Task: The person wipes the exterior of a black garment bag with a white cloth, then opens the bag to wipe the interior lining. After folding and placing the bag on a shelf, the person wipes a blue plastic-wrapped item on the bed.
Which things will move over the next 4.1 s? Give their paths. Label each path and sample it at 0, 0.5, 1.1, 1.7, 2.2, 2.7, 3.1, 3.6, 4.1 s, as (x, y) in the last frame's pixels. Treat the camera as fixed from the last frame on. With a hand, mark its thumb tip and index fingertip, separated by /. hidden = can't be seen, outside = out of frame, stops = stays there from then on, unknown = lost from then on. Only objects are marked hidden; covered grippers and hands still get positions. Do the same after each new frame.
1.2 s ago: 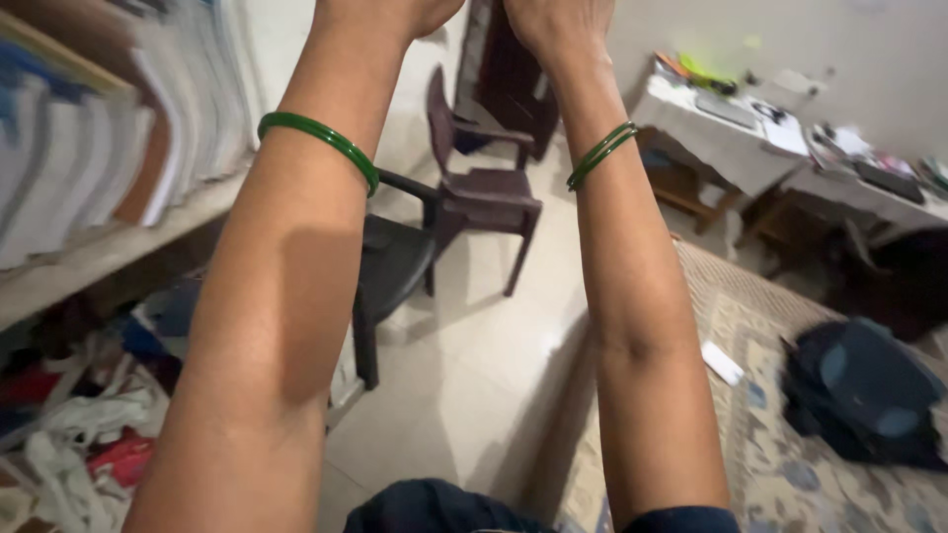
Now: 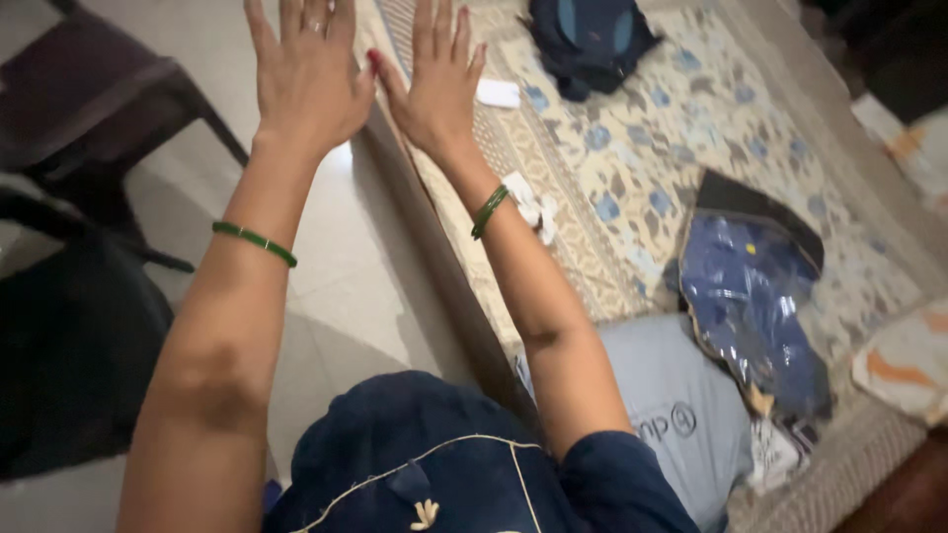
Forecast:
blue suit in clear plastic cover: (752, 289) (752, 289) (752, 289) (752, 289) (752, 289) (752, 289) (752, 289) (752, 289) (801, 281)
left hand: (374, 70)/outside (449, 210)/(444, 152) (535, 300)/(545, 253) (609, 402)/(631, 364) (617, 421)/(637, 384) (641, 369)/(635, 345) (665, 343)/(647, 348) (677, 335)/(664, 343) (683, 310)/(678, 314)
right hand: (376, 58)/outside (459, 200)/(504, 172) (579, 317)/(623, 309) (638, 457)/(677, 479) (632, 485)/(667, 514) (658, 423)/(692, 451) (669, 391)/(701, 419) (664, 408)/(693, 439) (646, 401)/(671, 425)

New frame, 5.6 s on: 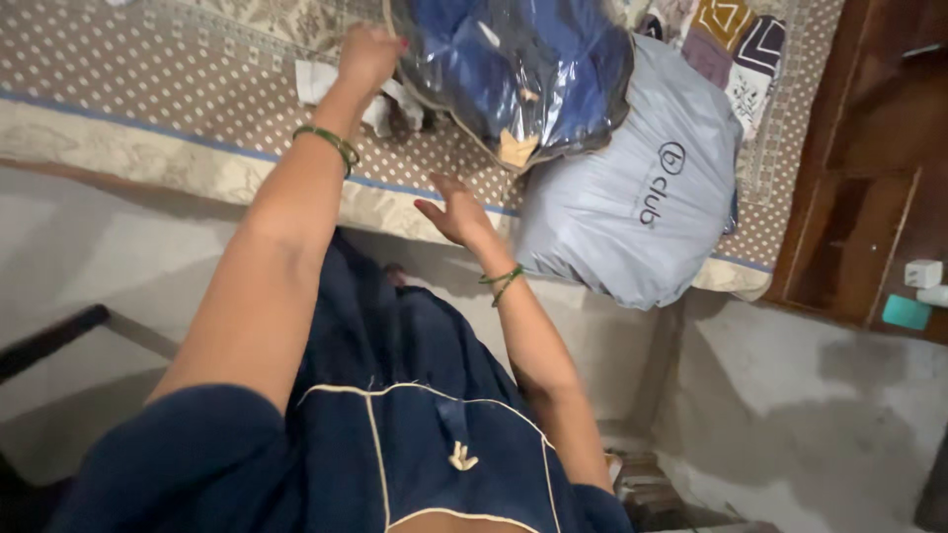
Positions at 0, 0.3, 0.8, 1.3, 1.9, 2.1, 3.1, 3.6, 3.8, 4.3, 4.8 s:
blue suit in clear plastic cover: (511, 62) (506, 43) outside (405, 11) (376, 17) outside outside outside outside (364, 20) (364, 20)
crumpled white cloth: (370, 101) (370, 101) (324, 117) (267, 137) (329, 43) outside (216, 36) outside (299, 22) (310, 43) (409, 78)
left hand: (405, 43)/(397, 50) (405, 55)/(403, 66) (349, 37)/(349, 47) (236, 16)/(231, 31) (186, 72)/(183, 81) (193, 72)/(187, 80) (202, 94)/(200, 110) (201, 93)/(198, 109) (203, 99)/(200, 113) (278, 68)/(247, 34) (330, 102)/(312, 53)
right hand: (417, 204)/(435, 174) (369, 140)/(398, 112) (315, 118)/(332, 94) (278, 150)/(283, 117) (335, 70)/(341, 29) (276, 36)/outside (235, 50)/(223, 35) outside (322, 55)/(313, 41) (313, 74)/(300, 43) (389, 97)/(406, 78)

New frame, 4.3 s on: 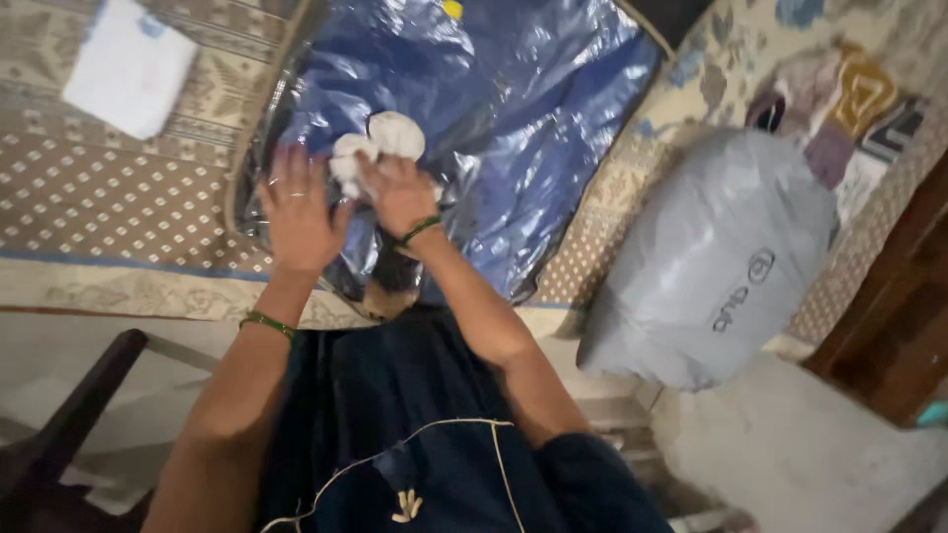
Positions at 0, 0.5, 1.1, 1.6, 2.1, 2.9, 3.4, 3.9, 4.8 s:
blue suit in clear plastic cover: (452, 118) (452, 118) (452, 118) (452, 118) (452, 118) (452, 118) (470, 146) (469, 135) (458, 115)
crumpled white cloth: (376, 150) (487, 177) (477, 205) (520, 201) (323, 250) (356, 201) (321, 203) (268, 229) (303, 274)
left hand: (346, 200)/(309, 160) (402, 226)/(381, 166) (397, 249)/(378, 188) (334, 267)/(299, 212) (278, 270)/(238, 227) (292, 260)/(249, 224) (309, 249)/(310, 249) (297, 261)/(294, 263) (289, 258)/(289, 257)
right hand: (381, 189)/(366, 154) (462, 202)/(483, 178) (455, 228)/(469, 205) (500, 210)/(518, 196) (327, 288)/(308, 259) (361, 246)/(352, 219) (330, 230)/(328, 203) (299, 259)/(281, 243) (330, 290)/(310, 271)

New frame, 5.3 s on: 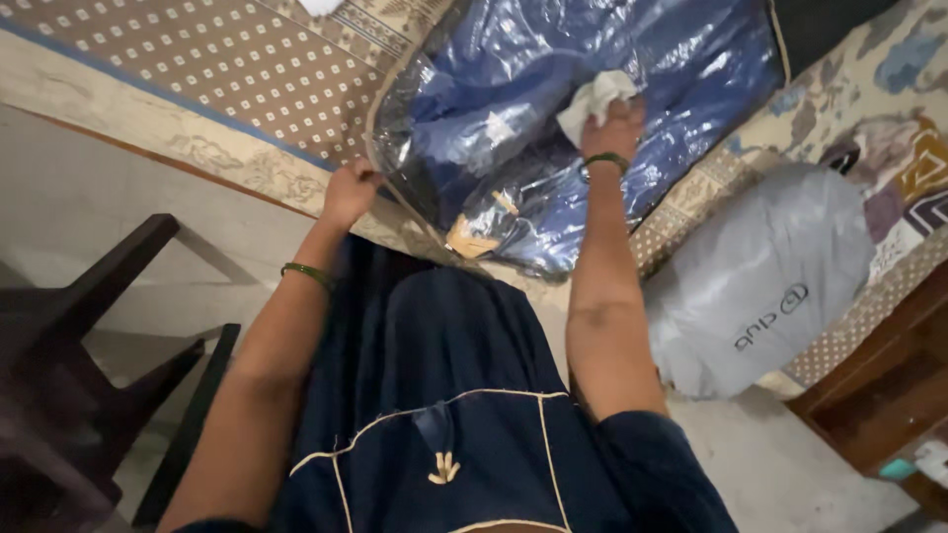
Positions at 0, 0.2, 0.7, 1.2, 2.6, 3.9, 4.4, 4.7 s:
blue suit in clear plastic cover: (578, 104) (522, 173) stops
crumpled white cloth: (597, 104) (468, 146) (614, 250) (583, 263) (599, 260) (582, 282) (591, 286) (595, 293)
left hand: (384, 175)/(381, 165) (399, 169)/(377, 123) (443, 203)/(455, 158) (484, 237)/(512, 210) (521, 261)/(540, 232) (479, 286)/(505, 262) (478, 288)/(501, 264) (467, 284)/(486, 251)
right hand: (598, 123)/(618, 104) (471, 183)/(476, 153) (611, 257)/(628, 247) (568, 281)/(580, 268) (588, 278)/(597, 261) (555, 300)/(564, 286) (573, 304)/(587, 286) (581, 306)/(588, 290)

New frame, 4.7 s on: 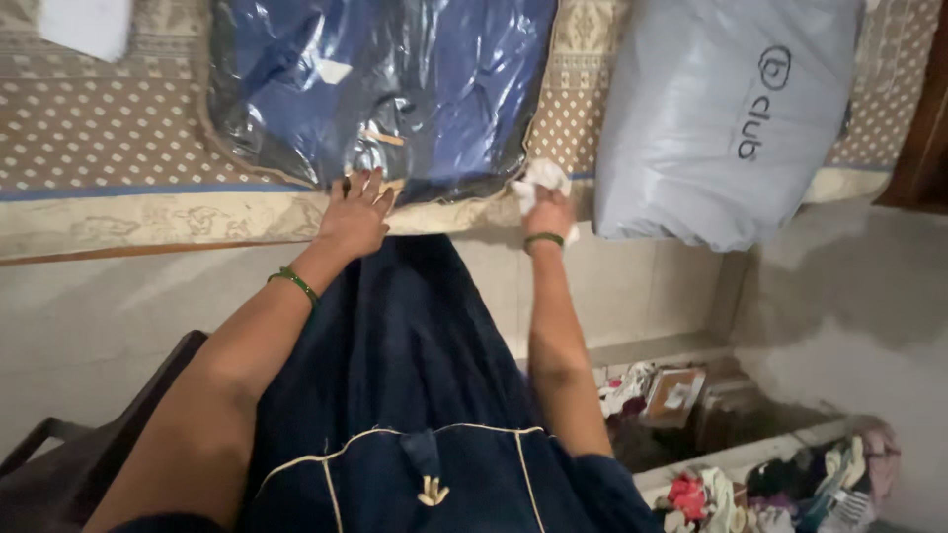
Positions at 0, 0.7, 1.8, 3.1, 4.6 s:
crumpled white cloth: (542, 184) (450, 106) outside outside outside
left hand: (384, 230)/(387, 190) (356, 186)/(342, 152) outside (281, 7)/outside (280, 7)/outside
right hand: (536, 204)/(535, 184) (466, 125)/(448, 91) outside outside outside

